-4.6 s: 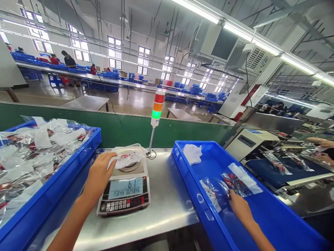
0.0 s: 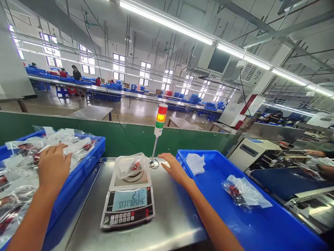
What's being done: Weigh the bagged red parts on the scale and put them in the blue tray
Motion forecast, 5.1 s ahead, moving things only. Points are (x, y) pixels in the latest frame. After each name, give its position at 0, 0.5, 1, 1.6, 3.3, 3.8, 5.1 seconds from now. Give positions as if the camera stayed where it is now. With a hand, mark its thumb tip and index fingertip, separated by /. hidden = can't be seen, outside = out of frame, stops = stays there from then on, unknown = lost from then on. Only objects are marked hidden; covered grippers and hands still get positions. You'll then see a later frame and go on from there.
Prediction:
clear bag of red parts: (131, 167) (131, 167) (136, 163) (72, 149) hidden hidden hidden
clear bag of red parts: hidden (231, 190) (222, 185) (130, 170) (130, 170) (131, 163) hidden
clear bag of red parts: hidden hidden hidden hidden hidden (201, 181) (136, 168)
clear bag of red parts: hidden hidden hidden hidden hidden (239, 238) (231, 211)
left hand: (72, 151)/(75, 146) (111, 168)/(112, 165) (140, 162)/(137, 160) (78, 145)/(76, 145) (128, 169)/(129, 168) (131, 159)/(130, 162) (133, 162)/(133, 161)
right hand: (161, 163)/(157, 158) (230, 196)/(229, 190) (224, 190)/(221, 183) (139, 175)/(134, 162) unknown

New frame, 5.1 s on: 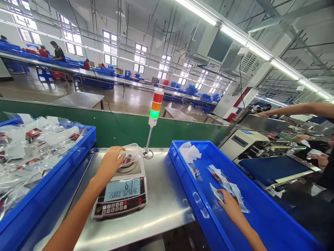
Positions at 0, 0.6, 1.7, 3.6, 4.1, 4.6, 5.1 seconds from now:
clear bag of red parts: (218, 195) (204, 174) (125, 161) (125, 161) hidden hidden hidden
clear bag of red parts: (236, 197) (236, 197) (236, 197) (236, 197) (236, 197) (236, 197) (125, 160)
left hand: (124, 153)/(126, 153) (130, 155)/(128, 156) (99, 154)/(99, 150) (39, 146)/(35, 135) (94, 183)/(95, 178) (100, 184)/(101, 179) (121, 159)/(121, 160)
right hand: (220, 200)/(215, 192) (203, 178)/(199, 170) (209, 188)/(211, 184) (175, 154)/(172, 151) (224, 184)/(229, 183) (216, 180)/(211, 172) (237, 192)/(236, 189)

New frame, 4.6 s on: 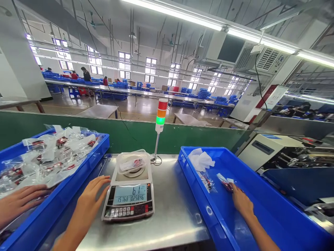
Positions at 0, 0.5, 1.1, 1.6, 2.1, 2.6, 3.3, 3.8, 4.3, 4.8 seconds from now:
clear bag of red parts: (133, 165) (134, 164) (59, 143) hidden hidden hidden hidden hidden hidden hidden
clear bag of red parts: hidden (258, 211) (138, 151) (133, 160) (133, 160) (134, 159) (125, 143) hidden hidden hidden
clear bag of red parts: (226, 184) (226, 184) (226, 184) (227, 193) (226, 194) (253, 205) (161, 156) (133, 164) stops
left hand: (109, 186)/(111, 182) (129, 164)/(129, 165) (68, 141)/(54, 138) (106, 165)/(104, 156) (108, 166)/(108, 160) (131, 156)/(133, 158) (121, 143)/(122, 144) (86, 162)/(87, 161) (96, 186)/(101, 185) unknown
right hand: (235, 193)/(229, 184) (262, 209)/(261, 206) (144, 152)/(139, 149) (222, 189)/(224, 187) (230, 201)/(224, 191) (264, 211)/(262, 207) (171, 162)/(165, 159) (188, 169)/(185, 168) (214, 195)/(216, 190) (207, 189)/(203, 182)

